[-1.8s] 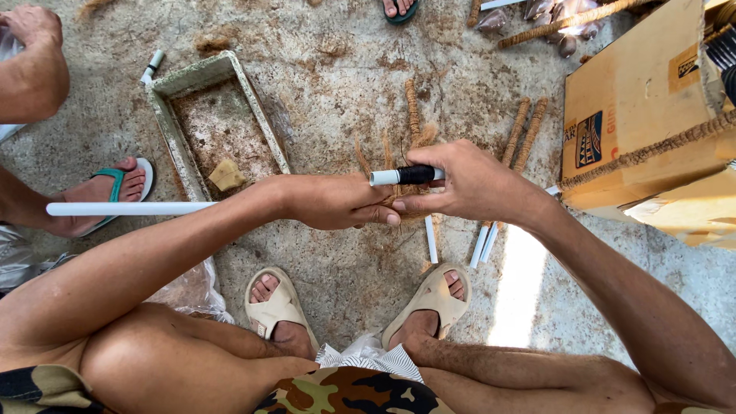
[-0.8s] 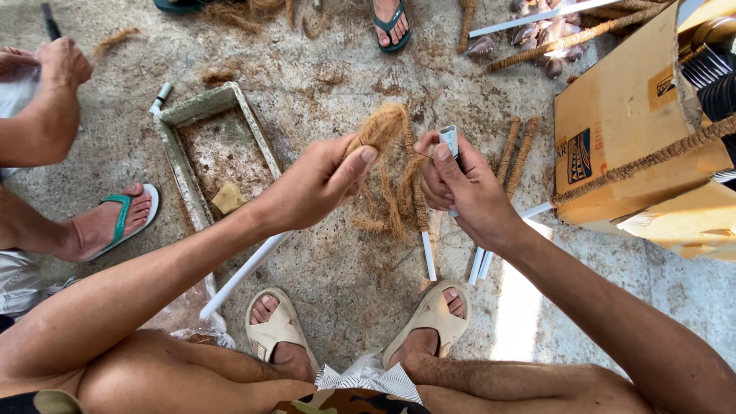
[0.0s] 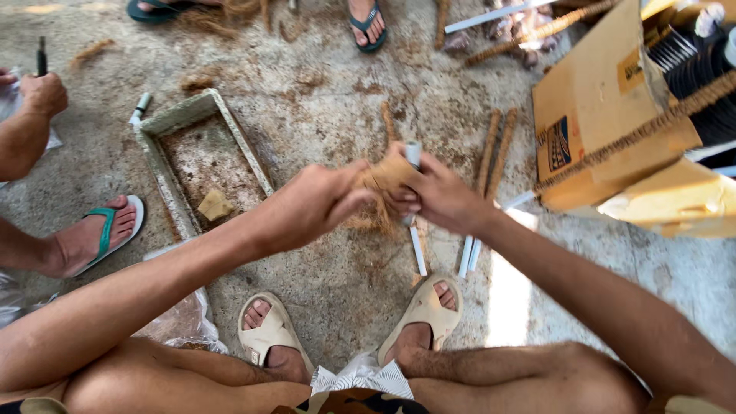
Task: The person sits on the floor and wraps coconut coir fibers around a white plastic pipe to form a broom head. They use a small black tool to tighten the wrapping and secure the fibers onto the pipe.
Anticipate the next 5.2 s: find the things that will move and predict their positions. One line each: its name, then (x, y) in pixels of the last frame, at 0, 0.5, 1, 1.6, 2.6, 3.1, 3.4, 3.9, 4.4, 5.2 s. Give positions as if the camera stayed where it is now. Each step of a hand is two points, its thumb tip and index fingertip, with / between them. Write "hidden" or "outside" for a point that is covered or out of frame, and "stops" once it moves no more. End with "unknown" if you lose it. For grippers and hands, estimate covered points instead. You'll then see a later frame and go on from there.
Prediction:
long white pipe wrapped with coir fiber: (301, 221) (249, 225) (238, 220) (247, 199) (263, 219) (233, 227) (257, 228) (264, 209) (260, 230) (274, 209)
short gray tube spool with black thread: (412, 179) (396, 187) (392, 215) (402, 200) (408, 172) (405, 197) (407, 190) (410, 179) (419, 187) (391, 192)
left hand: (372, 193)/(363, 198) (384, 245)/(361, 242) (359, 199)/(347, 203) (353, 184)/(331, 175) (351, 166)/(339, 186) (365, 215)/(344, 211) (377, 258)/(358, 245) (345, 157)/(325, 184) (374, 254)/(362, 235) (354, 165)/(341, 190)
right hand: (394, 154)/(385, 172) (376, 197)/(382, 199) (363, 217)/(363, 204) (382, 177)/(382, 201) (374, 165)/(386, 189) (388, 208)/(407, 203) (366, 204)/(379, 206) (378, 164)/(389, 178) (381, 212)/(416, 221) (365, 190)/(378, 189)

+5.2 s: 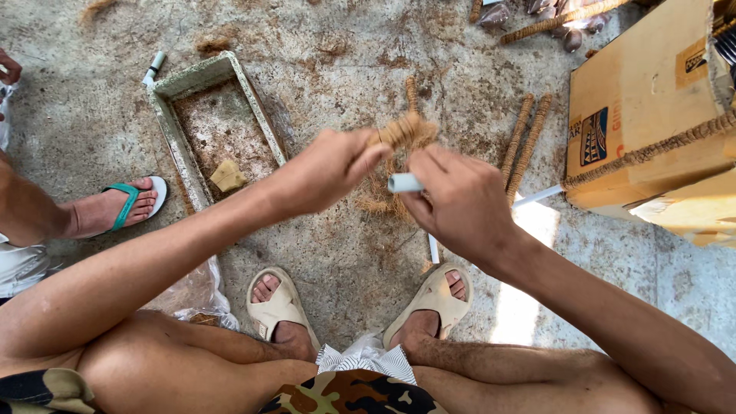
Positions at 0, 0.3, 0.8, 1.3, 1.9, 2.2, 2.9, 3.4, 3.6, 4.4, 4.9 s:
long white pipe wrapped with coir fiber: (297, 193) (265, 215) (303, 236) (291, 237) (362, 184) (444, 127) (430, 198) (382, 172) (401, 145) (257, 118) (211, 105)
short gray tube spool with black thread: (425, 184) (433, 203) (443, 185) (440, 183) (513, 43) outside (562, 63) (487, 42) (503, 14) (411, 134) (433, 36)
left hand: (387, 150)/(369, 177) (400, 239)/(381, 231) (420, 252)/(398, 243) (419, 247)/(397, 243) (469, 67)/(482, 103) outside/(587, 25) (508, 83)/(501, 131) (425, 56)/(419, 116) (384, 11)/(397, 66) (391, 75)/(374, 88) (385, 155)/(360, 129)
right hand: (398, 181)/(412, 180) (399, 225)/(421, 221) (408, 201)/(427, 205) (408, 191)/(425, 203) outside/(498, 23) outside (574, 13)/(554, 41) (495, 11)/(485, 25) outside/(517, 3) (405, 137)/(390, 99) (381, 70)/(419, 80)

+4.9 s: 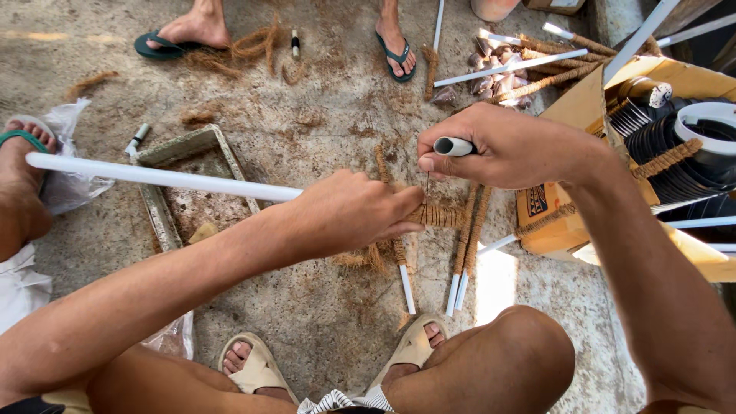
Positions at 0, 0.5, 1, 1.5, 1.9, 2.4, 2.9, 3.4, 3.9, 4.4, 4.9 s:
long white pipe wrapped with coir fiber: (270, 193) (221, 209) (198, 213) (240, 229) (246, 212) (207, 209) (256, 244) (276, 225) (270, 196) (275, 219) (286, 225)
short gray tube spool with black thread: (463, 147) (380, 186) (351, 231) (373, 162) (377, 176) (364, 219) (370, 207) (379, 158) (385, 128) (397, 156) (425, 145)
left hand: (421, 232)/(394, 210) (335, 163)/(325, 166) (345, 220)/(326, 214) (359, 252)/(335, 248) (343, 156)/(332, 160) (349, 207)/(334, 200) (360, 273)/(334, 266) (343, 156)/(344, 186) (355, 137)/(345, 142) (317, 163)/(337, 182) (319, 155)/(354, 216)
right hand: (426, 171)/(450, 175) (356, 178)/(353, 191) (344, 238)/(345, 218) (332, 169)/(360, 192) (348, 168)/(342, 182) (348, 217)/(356, 212) (334, 240)/(367, 235) (366, 144)/(350, 145) (353, 124)/(362, 148) (364, 158)/(370, 170) (391, 146)/(398, 159)

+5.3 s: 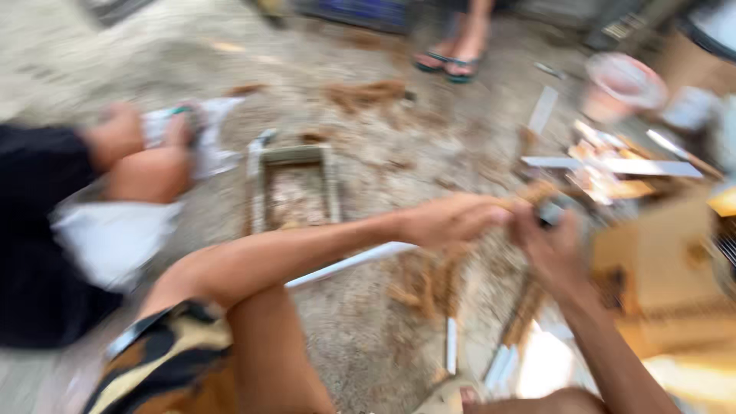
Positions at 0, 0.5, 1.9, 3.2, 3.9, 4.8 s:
long white pipe wrapped with coir fiber: (408, 245) (428, 256) (382, 247) (408, 251) (406, 266) (364, 246)
short gray tube spool with black thread: (549, 216) (567, 213) (541, 267) (539, 253) (527, 253) (478, 282)
left hand: (501, 216)/(517, 219) (520, 212)/(502, 232) (494, 307)/(471, 291) (502, 315)/(478, 299) (513, 325)/(475, 322) (477, 249)/(454, 264)
right hand: (521, 209)/(519, 230) (561, 203)/(540, 213) (501, 264)/(510, 272) (507, 251)/(530, 277) (494, 250)/(516, 275) (472, 286)/(483, 277)

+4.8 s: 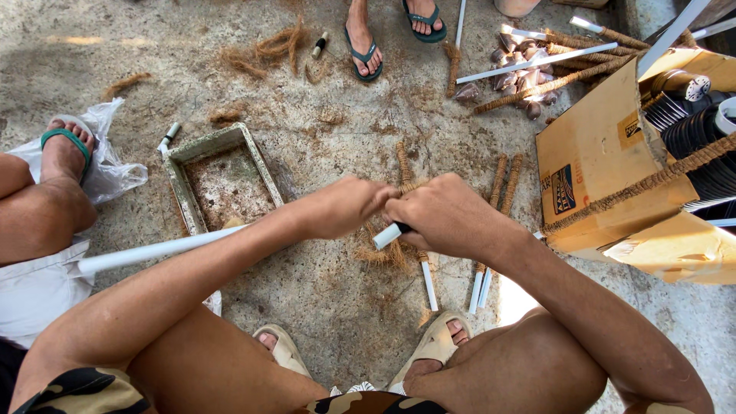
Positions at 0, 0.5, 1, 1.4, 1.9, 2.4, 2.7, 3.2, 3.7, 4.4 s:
long white pipe wrapped with coir fiber: (270, 227) (273, 244) (272, 242) (301, 247) (337, 247) (360, 233) (382, 226) (365, 238) (379, 260) (396, 285)
short gray tube spool with black thread: (401, 228) (429, 225) (424, 237) (428, 202) (447, 162) (473, 174) (491, 193) (468, 203) (493, 216) (533, 254)
left hand: (392, 193)/(376, 215) (396, 247)/(386, 249) (407, 268)/(390, 262) (419, 273)/(394, 257) (411, 176)/(410, 192) (426, 201)/(406, 175) (409, 185)/(422, 171) (412, 217)/(400, 196) (396, 194)/(421, 237) (443, 239)/(436, 288)
right hand: (396, 233)/(405, 220) (414, 247)/(421, 249) (411, 253)/(422, 251) (401, 223)/(425, 232) (436, 153)/(416, 167) (434, 171)/(439, 181) (447, 203)/(443, 183) (426, 210)/(427, 195) (449, 236)/(437, 211) (482, 281)/(462, 228)

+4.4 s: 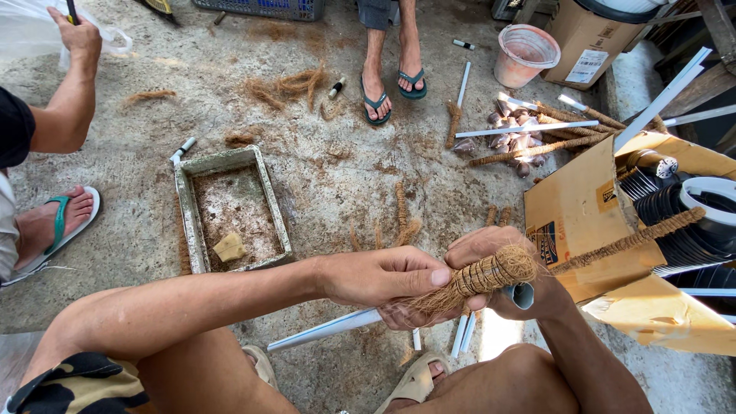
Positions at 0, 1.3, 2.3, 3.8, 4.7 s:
long white pipe wrapped with coir fiber: (397, 309) (390, 258) (331, 247) (306, 275) (280, 232)
short gray tube spool with black thread: (517, 294) (495, 215) (439, 188) (428, 233) (401, 247)
left hand: (443, 271)/(433, 315) (442, 230)/(451, 255) (410, 199)/(402, 209) (413, 282)/(391, 267) (385, 237)/(378, 234)
right hand: (472, 313)/(458, 266) (462, 221)/(457, 216) (423, 183)/(420, 201) (400, 229)/(410, 241) (383, 247)/(389, 231)

